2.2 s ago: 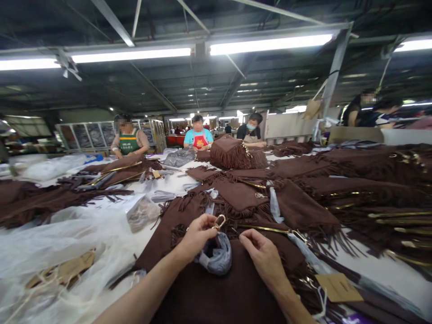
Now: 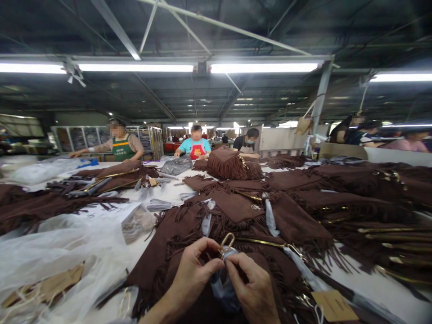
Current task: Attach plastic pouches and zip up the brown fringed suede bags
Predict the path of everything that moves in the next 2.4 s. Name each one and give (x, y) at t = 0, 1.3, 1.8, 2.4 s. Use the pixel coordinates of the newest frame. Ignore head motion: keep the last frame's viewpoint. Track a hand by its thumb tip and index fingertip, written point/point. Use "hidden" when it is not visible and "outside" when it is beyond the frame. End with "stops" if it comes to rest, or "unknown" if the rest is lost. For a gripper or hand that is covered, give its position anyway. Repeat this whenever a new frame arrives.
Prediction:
brown fringed suede bag: (226, 293) (226, 293) (232, 319) outside
coiled strap in plastic wrap: (224, 281) (248, 300) (247, 297) hidden
left hand: (222, 263)/(220, 256) (236, 266)/(234, 267) outside/(218, 295) (192, 282)/(189, 294)
right hand: (228, 263)/(224, 269) (231, 268)/(231, 264) (293, 248)/(294, 252) outside

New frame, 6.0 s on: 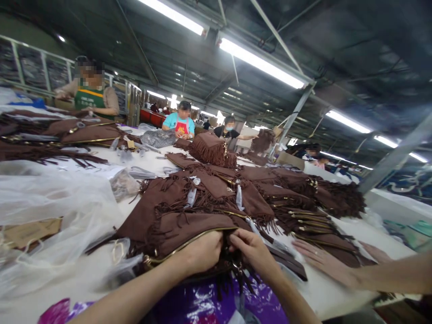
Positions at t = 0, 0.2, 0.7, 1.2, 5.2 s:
brown fringed suede bag: (196, 238) (193, 238) (195, 235) (196, 236) (197, 248)
left hand: (224, 242)/(230, 248) (225, 235)/(229, 241) (224, 228)/(221, 229) (229, 237)/(224, 234) outside
right hand: (229, 236)/(230, 245) (234, 227)/(231, 234) (237, 236)/(235, 225) (234, 235)/(234, 229) (208, 262)/(197, 253)

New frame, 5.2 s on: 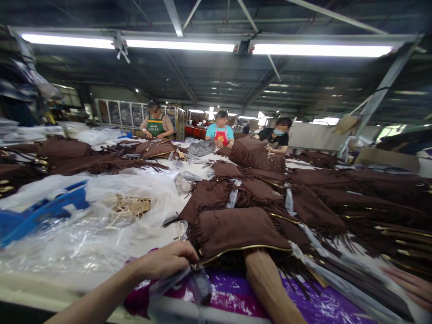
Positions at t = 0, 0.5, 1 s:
left hand: (184, 272)/(198, 273) (204, 273)/(198, 274) (204, 252)/(200, 259)

